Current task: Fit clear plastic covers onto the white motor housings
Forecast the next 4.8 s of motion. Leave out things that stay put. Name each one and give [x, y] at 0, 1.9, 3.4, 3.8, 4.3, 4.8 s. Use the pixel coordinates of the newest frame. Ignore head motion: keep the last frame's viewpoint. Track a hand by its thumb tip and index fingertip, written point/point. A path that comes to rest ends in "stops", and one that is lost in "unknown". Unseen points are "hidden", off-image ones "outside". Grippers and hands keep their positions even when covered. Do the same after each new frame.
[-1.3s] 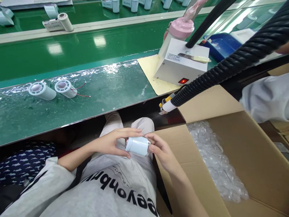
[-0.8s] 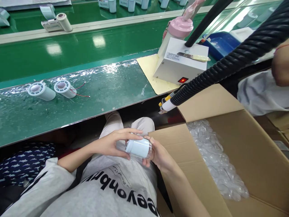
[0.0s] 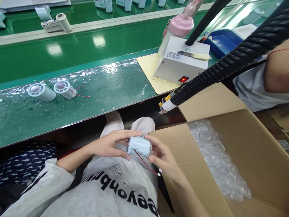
white motor housing with wires: [139, 146] [99, 45] stops
white motor housing with wires: [65, 89] [98, 113] [138, 141] [139, 142] [140, 142] [143, 132]
clear plastic cover: hidden [174, 140] [150, 145] [152, 143] [149, 145] [148, 140]
left hand: [131, 162]/[143, 135] [102, 99]/[106, 107] [133, 157]/[146, 129] [132, 156]/[147, 131] [132, 156]/[147, 131] [136, 144]/[145, 119]
right hand: [147, 158]/[144, 136] [164, 148]/[162, 132] [143, 152]/[144, 136] [148, 148]/[146, 134] [152, 135]/[144, 139] [152, 124]/[139, 131]

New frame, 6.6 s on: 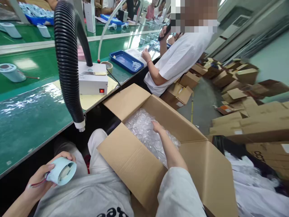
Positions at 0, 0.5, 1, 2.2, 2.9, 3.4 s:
white motor housing with wires: [61, 171] [79, 157] [83, 142] [70, 169] [69, 174] [69, 177]
clear plastic cover: hidden [153, 135] [123, 146] [69, 168] [75, 172] [71, 173]
left hand: [57, 161]/[69, 160] [86, 151]/[93, 145] [86, 138]/[90, 138] [66, 188]/[73, 157] [54, 204]/[61, 162] [55, 207]/[60, 165]
right hand: [147, 125]/[148, 121] [152, 123]/[150, 127] [129, 142]/[120, 141] [68, 164]/[75, 169] [72, 181]/[67, 166] [64, 178]/[69, 165]

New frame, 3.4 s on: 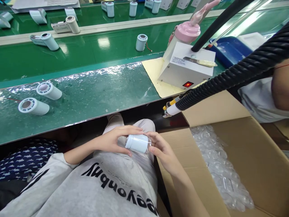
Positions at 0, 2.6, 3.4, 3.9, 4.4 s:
white motor housing with wires: [137, 143] hidden [111, 47] stops
white motor housing with wires: [49, 91] hidden [30, 92] [124, 137] [134, 138]
clear plastic cover: hidden hidden hidden [142, 126] [144, 138]
right hand: [147, 145]/[144, 136] [214, 155]/[217, 155] unknown

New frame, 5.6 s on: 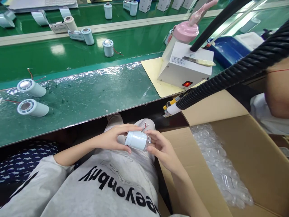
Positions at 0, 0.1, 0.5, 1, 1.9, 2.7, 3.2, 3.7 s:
white motor housing with wires: [136, 140] [139, 136] [153, 125] [149, 126] [145, 132] [138, 137] [140, 141] [138, 143]
clear plastic cover: [148, 142] [150, 140] [164, 132] [158, 130] [157, 138] [151, 143] [153, 146] [151, 148]
left hand: [132, 154]/[144, 128] [135, 149]/[145, 124] [151, 134]/[153, 119] [153, 118]/[149, 120] [145, 119]/[149, 126] [140, 121]/[143, 130] [136, 152]/[147, 129] [137, 148]/[143, 132]
right hand: [145, 146]/[144, 133] [146, 142]/[146, 131] [162, 133]/[162, 124] [157, 132]/[157, 124] [154, 142]/[156, 131] [146, 148]/[149, 135] [149, 153]/[152, 138] [148, 155]/[148, 139]

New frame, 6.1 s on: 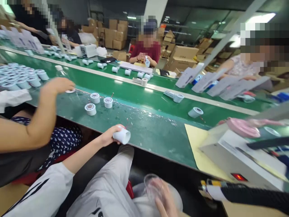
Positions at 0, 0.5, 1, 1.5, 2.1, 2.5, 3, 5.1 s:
white motor housing with wires: [121, 136] [145, 178] [152, 175] [157, 178] [157, 192] [158, 195] [159, 192] [156, 185]
clear plastic cover: [154, 187] [156, 194] [163, 187] [170, 194] [169, 205] [169, 209] [168, 204] hidden
left hand: [124, 127]/[125, 131] [150, 193]/[153, 175] [150, 187]/[160, 172] [147, 191]/[170, 175] [147, 208]/[171, 187] [148, 208]/[173, 188] [152, 204]/[172, 189] [170, 178]/[158, 181]
right hand: [156, 192]/[151, 180] [151, 189]/[150, 193] [156, 192]/[156, 182] [160, 193]/[166, 181] [172, 199]/[164, 191] [177, 192]/[162, 195] [174, 186]/[153, 199] unknown

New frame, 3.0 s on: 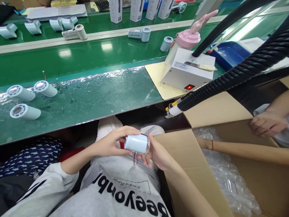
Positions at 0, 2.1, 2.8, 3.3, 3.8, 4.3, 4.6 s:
white motor housing with wires: [136, 143] [136, 137] [131, 134] [135, 135] [136, 140] [137, 141] [137, 142]
clear plastic cover: hidden hidden [141, 136] [147, 138] [148, 142] [148, 143] [147, 145]
left hand: [134, 156]/[144, 135] [143, 125]/[138, 132] [135, 146]/[137, 129] [136, 146]/[140, 126] [133, 153]/[145, 130] [132, 155]/[145, 132] [132, 155]/[145, 133]

